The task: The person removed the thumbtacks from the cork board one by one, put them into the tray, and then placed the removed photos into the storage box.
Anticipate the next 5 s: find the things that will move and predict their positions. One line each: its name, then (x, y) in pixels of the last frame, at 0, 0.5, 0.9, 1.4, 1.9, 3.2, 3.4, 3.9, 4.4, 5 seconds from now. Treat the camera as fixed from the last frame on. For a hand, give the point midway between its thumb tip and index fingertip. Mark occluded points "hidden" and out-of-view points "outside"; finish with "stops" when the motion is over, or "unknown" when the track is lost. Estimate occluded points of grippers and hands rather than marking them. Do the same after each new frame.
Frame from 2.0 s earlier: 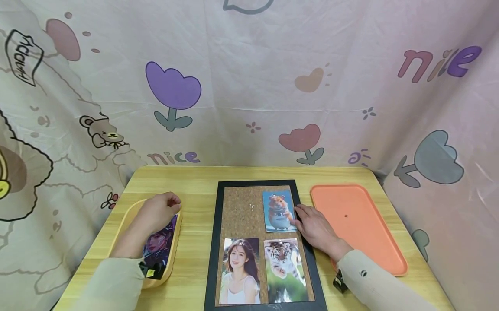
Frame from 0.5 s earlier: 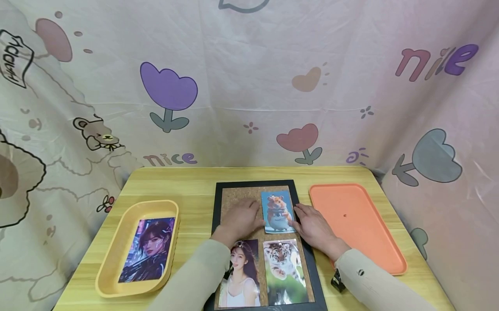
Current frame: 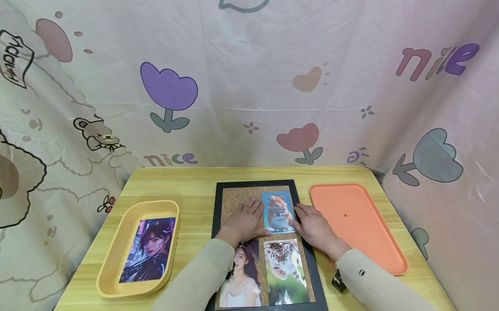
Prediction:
right hand: (289, 216) (289, 216) (291, 201) (277, 189) (271, 195) stops

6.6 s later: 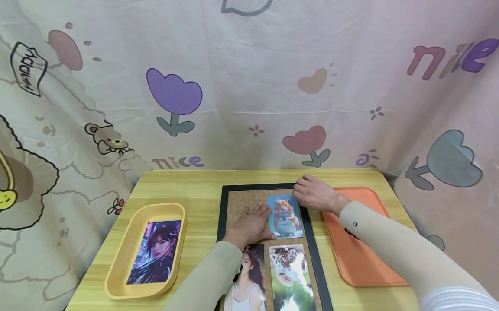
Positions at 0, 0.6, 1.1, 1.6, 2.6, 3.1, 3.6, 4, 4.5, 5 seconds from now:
right hand: (294, 196) (336, 196) (355, 205) (355, 208) (317, 211) (298, 215) (292, 221) stops

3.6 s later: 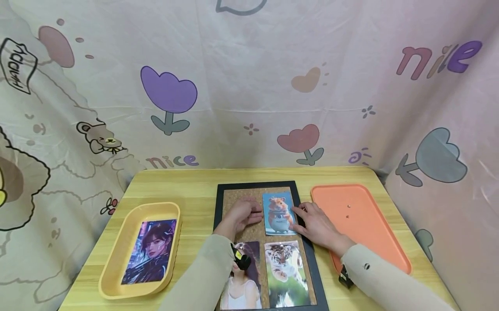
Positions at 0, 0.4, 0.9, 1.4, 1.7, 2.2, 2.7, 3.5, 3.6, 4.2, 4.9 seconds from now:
blue hamster photo: (280, 213) (280, 213) (279, 213) (280, 213) (281, 213) (270, 210) (264, 202) (242, 205) (237, 206) (201, 218) (146, 230)
left hand: (251, 205) (255, 203) (260, 203) (263, 205) (265, 208) (257, 205) (249, 198) (226, 199) (220, 200) (187, 211) (135, 221)

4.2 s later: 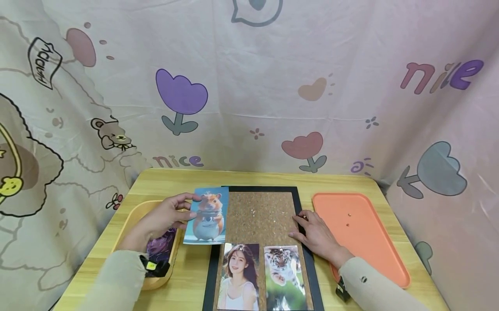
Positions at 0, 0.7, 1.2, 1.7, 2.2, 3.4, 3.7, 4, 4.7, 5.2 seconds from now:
blue hamster photo: (207, 215) (154, 223) (144, 238) (151, 244) (156, 246) stops
left hand: (192, 209) (141, 216) (132, 232) (139, 237) (141, 241) (152, 235) (175, 239) (200, 255) (226, 276) (227, 277)

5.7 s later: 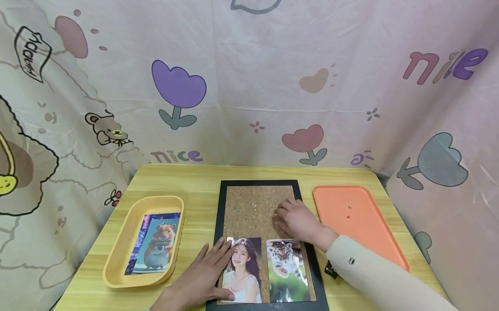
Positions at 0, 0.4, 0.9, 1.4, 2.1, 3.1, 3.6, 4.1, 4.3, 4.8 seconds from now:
right hand: (271, 221) (249, 228) (235, 240) (236, 248) (234, 248) stops

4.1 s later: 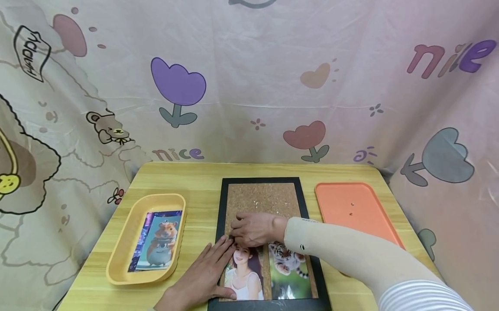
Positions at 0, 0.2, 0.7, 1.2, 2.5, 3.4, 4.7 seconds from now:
right hand: (233, 244) (233, 244) (233, 244) (233, 244) (233, 243) (233, 244) (306, 209)

